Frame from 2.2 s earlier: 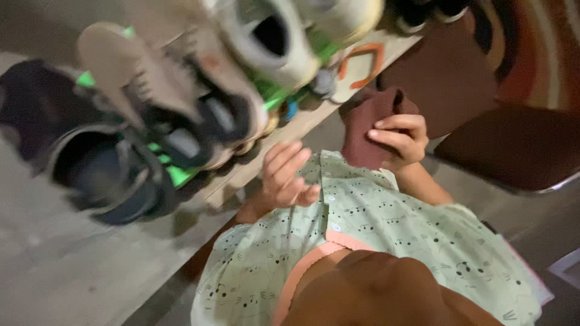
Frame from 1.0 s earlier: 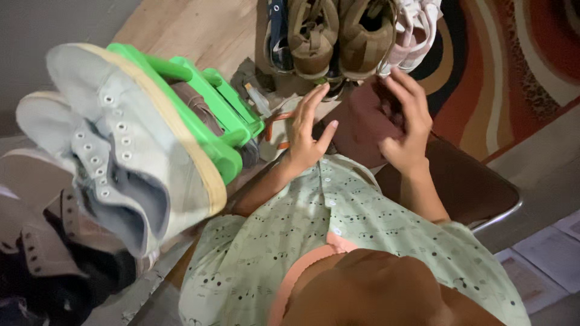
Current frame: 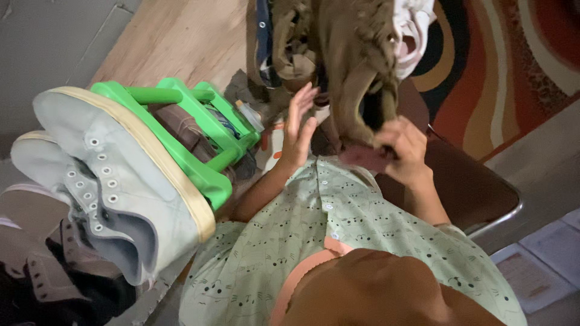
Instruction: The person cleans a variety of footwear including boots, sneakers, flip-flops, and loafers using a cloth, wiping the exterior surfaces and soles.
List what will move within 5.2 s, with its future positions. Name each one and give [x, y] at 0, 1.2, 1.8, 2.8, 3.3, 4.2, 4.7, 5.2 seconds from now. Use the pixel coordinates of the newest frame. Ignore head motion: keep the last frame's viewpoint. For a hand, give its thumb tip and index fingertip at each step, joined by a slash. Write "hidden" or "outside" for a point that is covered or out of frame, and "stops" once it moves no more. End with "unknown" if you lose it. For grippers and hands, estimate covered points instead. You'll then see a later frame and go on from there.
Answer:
maroon cleaning cloth: [364, 156] [453, 162] [435, 119] [435, 144] [470, 134] [356, 167] [349, 197] [397, 187]
brown lace-up sneaker: [361, 68] [379, 105] [359, 122] [333, 97] [332, 93] [345, 110] [326, 123] [352, 159]
left hand: [313, 119]/[307, 88] [357, 131]/[350, 101] [335, 132]/[345, 115] [330, 96]/[353, 79] [301, 117]/[315, 93] [318, 131]/[311, 101] [296, 135]/[308, 121] [324, 188]/[338, 168]
right hand: [361, 154]/[378, 142] [452, 163]/[459, 151] [439, 138]/[434, 122] [417, 157]/[425, 137] [454, 147]/[471, 131] [357, 196]/[350, 190] [356, 211]/[356, 202] [405, 168]/[392, 149]

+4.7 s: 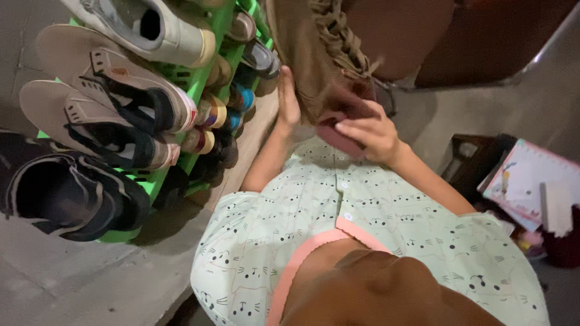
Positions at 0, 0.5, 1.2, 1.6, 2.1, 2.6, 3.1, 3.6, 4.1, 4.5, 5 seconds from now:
maroon cleaning cloth: [346, 118] [400, 104] [434, 121] [429, 108] [349, 97] [343, 108] [360, 74] [357, 90] [400, 76] [538, 67] [441, 69]
brown lace-up sneaker: [317, 54] [347, 85] [387, 80] [394, 71] [346, 50] [337, 49] [319, 69] [307, 63] [306, 55] [350, 46] [358, 48]
left hand: [284, 67]/[297, 55] [321, 117]/[328, 83] [288, 106]/[265, 51] [362, 111]/[353, 64] [302, 90]/[321, 80] [296, 101]/[321, 91] [284, 84]/[310, 71] [292, 75]/[319, 57] [285, 78]/[297, 53] [317, 78]/[314, 55] [338, 96]/[322, 74]
right hand: [356, 132]/[355, 122] [405, 76]/[391, 66] [466, 77]/[445, 60] [456, 57]/[440, 46] [355, 127]/[338, 114] [345, 136]/[318, 119] [361, 102]/[345, 74] [365, 101]/[359, 78] [384, 94]/[395, 71] [551, 66]/[572, 39] [449, 89]/[433, 79]

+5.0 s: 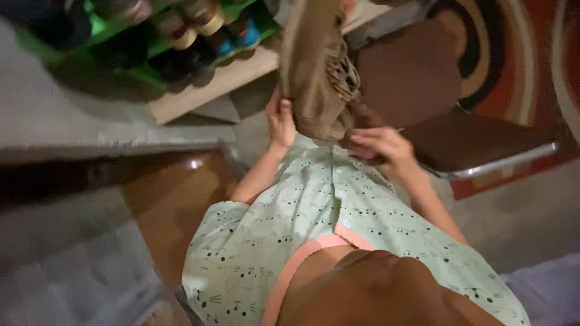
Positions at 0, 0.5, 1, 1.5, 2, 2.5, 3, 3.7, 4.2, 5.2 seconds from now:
maroon cleaning cloth: [367, 136] [323, 146] [201, 100] [100, 11] outside outside outside [240, 40] [405, 82] outside
brown lace-up sneaker: [317, 72] [271, 45] outside outside outside outside outside stops
left hand: [285, 102]/[288, 79] [231, 62]/[263, 43] [70, 19]/outside outside outside outside [75, 58]/[39, 42] [200, 70]/[176, 41] [366, 62]/[369, 19] [308, 4]/outside
right hand: [364, 155]/[356, 139] [315, 120]/[309, 109] [178, 72]/[184, 58] outside outside outside outside [219, 72]/outside [410, 67]/[414, 46] [336, 6]/outside

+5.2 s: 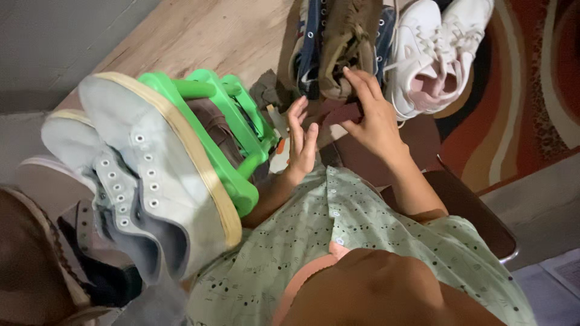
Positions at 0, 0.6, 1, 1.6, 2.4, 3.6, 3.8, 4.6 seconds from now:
maroon cleaning cloth: [349, 122] [329, 172] [412, 184] [429, 230] [399, 170] [378, 189] [317, 239] [390, 210]
brown lace-up sneaker: [349, 45] [336, 86] [349, 111] [356, 155] [324, 167] [330, 216] [349, 184] [333, 200]
left hand: [313, 123]/[303, 98] [323, 135]/[299, 95] [334, 154]/[319, 109] [328, 198]/[330, 140] [293, 200]/[318, 156] [307, 229]/[321, 185] [299, 223]/[312, 176] [314, 222]/[307, 182]
right hand: [343, 123]/[346, 70] [353, 168]/[347, 158] [426, 181]/[416, 169] [431, 214]/[410, 216] [398, 180]/[406, 171] [373, 199]/[364, 190] [343, 245]/[323, 237] [391, 211]/[399, 202]

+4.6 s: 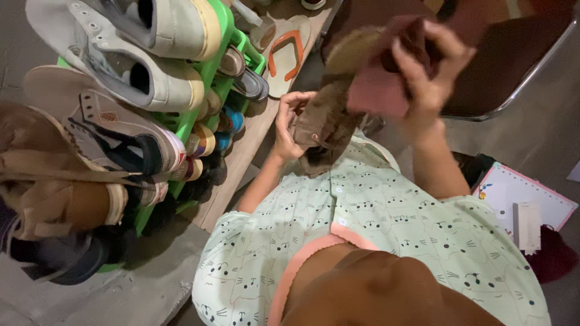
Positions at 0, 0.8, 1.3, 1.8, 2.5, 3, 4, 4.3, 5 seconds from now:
maroon cleaning cloth: [388, 74] [366, 87] [387, 70] [421, 43] [328, 110] [410, 97] [361, 108] [420, 97] [405, 79]
brown lace-up sneaker: [333, 104] [335, 67] [345, 82] [335, 82] [325, 56] [322, 66] [312, 59] [324, 70] [313, 62]
left hand: [321, 133]/[304, 97] [334, 110]/[299, 64] [324, 99]/[313, 72] [316, 97]/[303, 63] [316, 85]/[323, 71] [294, 69]/[314, 55] [327, 104]/[286, 55] [300, 97]/[319, 78] [277, 79]/[290, 54]
right hand: [390, 77]/[393, 57] [337, 116]/[362, 72] [359, 101]/[372, 74] [412, 52]/[414, 45] [350, 118]/[340, 105] [390, 122]/[394, 121] [350, 146]/[336, 140] [379, 121]/[372, 103] [395, 92]/[407, 65]

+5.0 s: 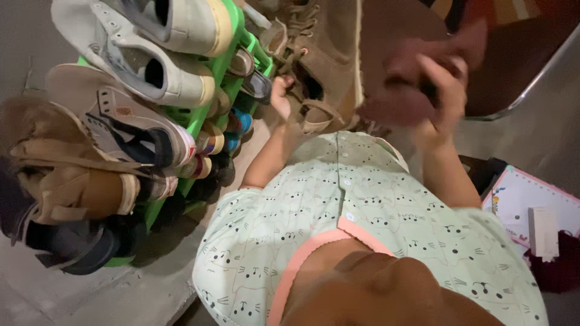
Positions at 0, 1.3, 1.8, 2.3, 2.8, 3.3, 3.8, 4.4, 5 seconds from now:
maroon cleaning cloth: [417, 80] [364, 95] [415, 73] [409, 132] [412, 116] [470, 39] outside outside outside
brown lace-up sneaker: [63, 165] [63, 165] [63, 165] [63, 165] [63, 165] [63, 165] [63, 165] [63, 165] outside
brown lace-up sneaker: [324, 63] [350, 68] [353, 82] [343, 85] [350, 67] outside outside [197, 19] [147, 18]
left hand: [288, 79]/[302, 55] [333, 119]/[313, 66] [338, 130]/[317, 79] [330, 129]/[304, 78] [325, 127]/[306, 70] [413, 48]/outside [395, 86]/[321, 38] [177, 125]/[129, 120] [196, 122]/[171, 135]
right hand: [407, 93]/[420, 65] [358, 103]/[357, 95] [403, 59]/[416, 64] [424, 142]/[403, 131] [419, 131]/[403, 131] [437, 81]/[429, 86] [421, 54]/[441, 38] [259, 85]/[262, 37] [218, 106]/[197, 38]

